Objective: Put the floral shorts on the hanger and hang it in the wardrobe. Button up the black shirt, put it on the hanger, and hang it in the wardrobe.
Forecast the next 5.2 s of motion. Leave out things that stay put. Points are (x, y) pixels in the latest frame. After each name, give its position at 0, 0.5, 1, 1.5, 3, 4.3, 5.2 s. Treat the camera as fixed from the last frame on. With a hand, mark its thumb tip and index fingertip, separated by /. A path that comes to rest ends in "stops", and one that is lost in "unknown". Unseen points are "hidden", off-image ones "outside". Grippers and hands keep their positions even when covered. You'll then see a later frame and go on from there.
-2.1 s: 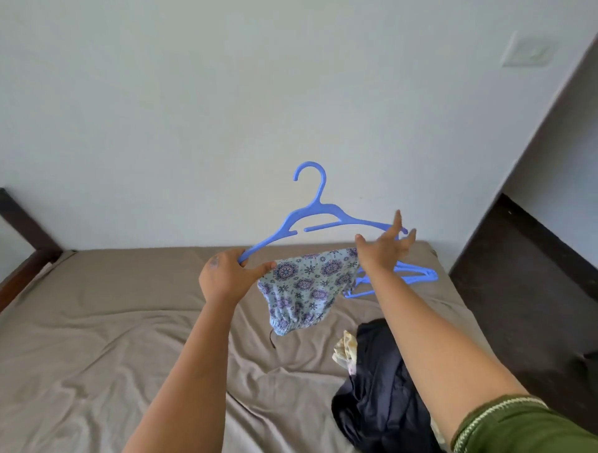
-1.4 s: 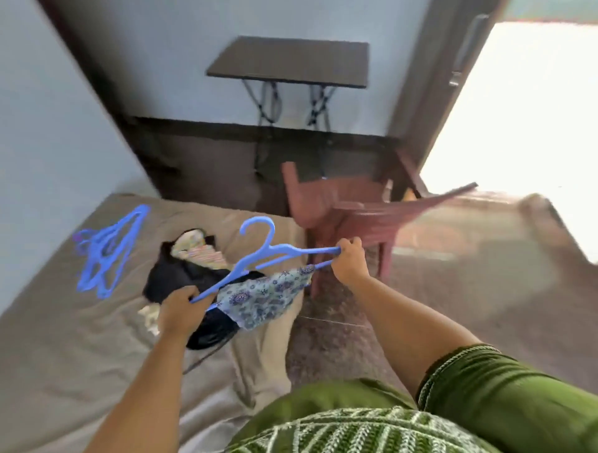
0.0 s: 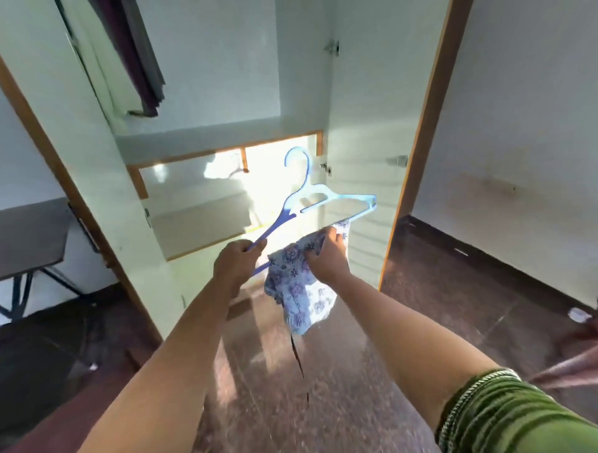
blue plastic hanger: (308, 198) (244, 67) outside outside outside hidden hidden
blue floral shorts: (303, 280) (253, 151) (201, 55) outside outside hidden hidden
left hand: (263, 237)/(258, 261) (229, 97)/(235, 105) outside outside outside (181, 149)/(158, 126) outside
right hand: (309, 252)/(320, 238) (226, 124)/(227, 107) (192, 17)/outside outside outside (178, 153)/(159, 133) outside

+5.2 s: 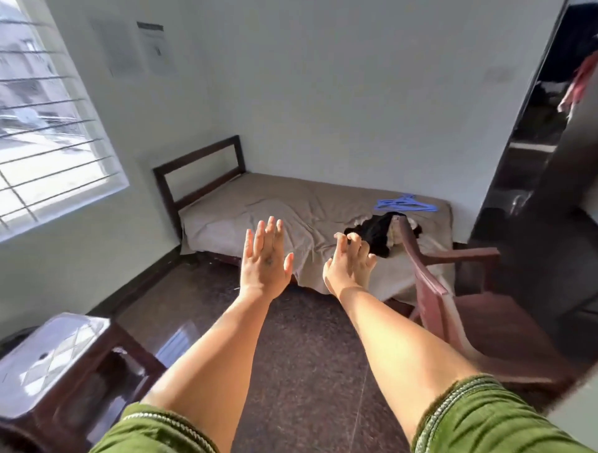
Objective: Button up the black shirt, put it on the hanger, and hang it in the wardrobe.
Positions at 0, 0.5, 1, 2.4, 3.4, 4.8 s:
black button-up shirt: (376, 232) (376, 232) (376, 232) (352, 191) (329, 125) (326, 163)
left hand: (290, 253)/(276, 220) (313, 237)/(310, 217) (325, 211)/(323, 212) (349, 165)/(344, 166) (316, 102)/(318, 101) (308, 125)/(308, 124)
right hand: (335, 262)/(337, 238) (345, 233)/(345, 221) (347, 222)/(349, 214) (356, 136)/(352, 140) (334, 81)/(330, 78) (317, 100)/(326, 101)

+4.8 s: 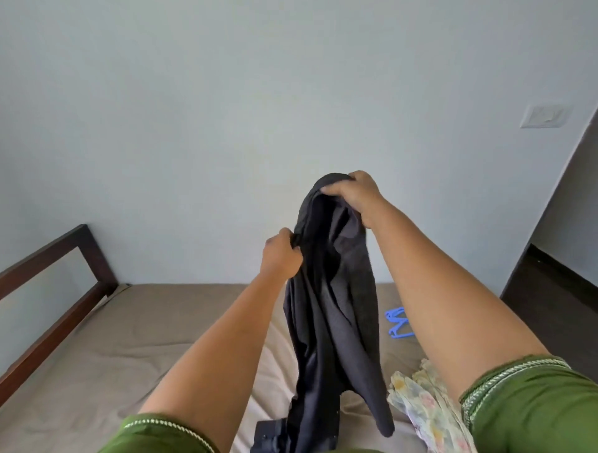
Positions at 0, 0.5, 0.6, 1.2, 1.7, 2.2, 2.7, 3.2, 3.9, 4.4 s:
black button-up shirt: (332, 308) (332, 316) (333, 319) (327, 328) (325, 318) (336, 328) (398, 325) (415, 414) (358, 428) (353, 446)
left hand: (294, 248)/(291, 244) (303, 217)/(291, 213) (302, 220)/(289, 218) (285, 218)/(284, 218) (304, 226)/(301, 210) (298, 217)/(287, 213) (381, 214)/(360, 196) (364, 332)/(369, 328) (319, 381)/(315, 376) (336, 441)/(328, 422)
right hand: (323, 187)/(340, 183) (383, 219)/(376, 210) (385, 220)/(379, 215) (377, 226)/(374, 229) (367, 177)/(364, 184) (376, 216)/(388, 180) (429, 187)/(426, 202) (433, 326)/(404, 319) (361, 391)/(360, 390) (352, 434)/(349, 411)

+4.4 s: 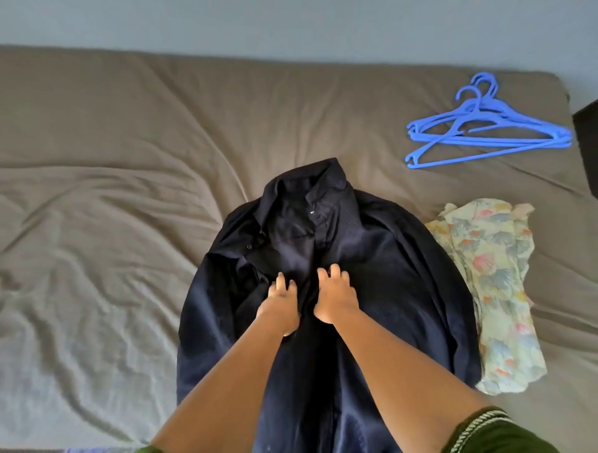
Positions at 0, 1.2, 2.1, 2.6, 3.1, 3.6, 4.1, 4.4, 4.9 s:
black button-up shirt: (318, 327) (320, 312) (316, 318) (315, 314) (314, 318) (316, 312) (317, 311) (320, 315) (332, 337)
left hand: (296, 310)/(289, 282) (234, 253)/(234, 248) (299, 242)/(300, 241) (298, 234)/(302, 241) (302, 235)/(304, 241) (281, 280)/(279, 274) (293, 278)/(287, 280) (302, 279)/(295, 280) (300, 277)/(301, 278)
right hand: (320, 302)/(321, 271) (312, 245)/(318, 249) (310, 238)/(311, 237) (303, 242)/(304, 240) (306, 243)/(300, 239) (298, 276)/(312, 271) (313, 277)/(319, 280) stops

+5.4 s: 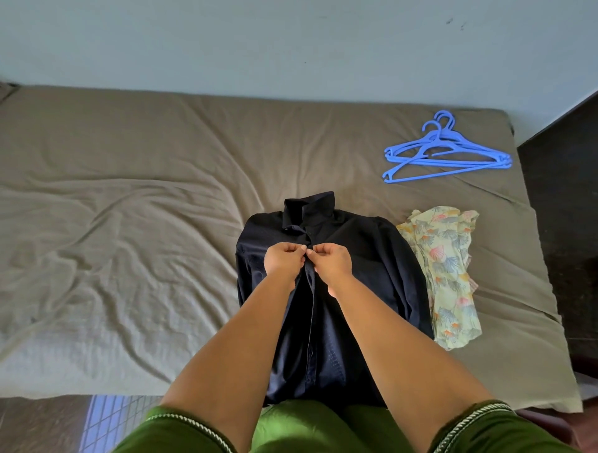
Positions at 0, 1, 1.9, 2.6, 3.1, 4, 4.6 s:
black button-up shirt: (318, 294) (315, 290) (316, 302) (317, 314) (315, 304) (318, 305) (321, 327)
left hand: (303, 247)/(304, 248) (291, 264)/(288, 261) (267, 346)/(265, 346) (279, 390)/(275, 382) (296, 341)/(285, 332) (290, 372)/(285, 370) (290, 373)/(293, 376)
right hand: (305, 250)/(306, 252) (309, 267)/(317, 261) (315, 349)/(321, 337) (312, 378)/(319, 372) (303, 343)/(311, 333) (317, 378)/(318, 372) (306, 375)/(323, 389)

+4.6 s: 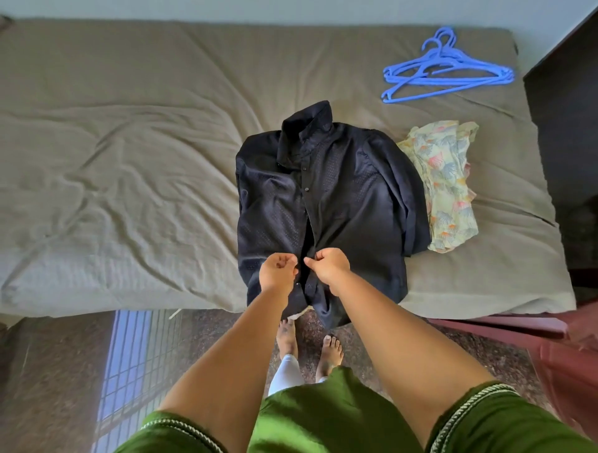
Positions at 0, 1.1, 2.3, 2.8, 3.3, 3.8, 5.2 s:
left hand: (291, 258)/(294, 260) (302, 247)/(302, 257) (299, 252)/(300, 253) (301, 286)/(295, 288) (294, 288)/(295, 286) (286, 286)/(287, 282) (306, 277)/(312, 280)
right hand: (306, 259)/(322, 265) (302, 258)/(307, 259) (308, 259)/(307, 255) (310, 283)/(313, 282) (302, 290)/(315, 282) (318, 288)/(319, 286) (326, 276)/(324, 281)

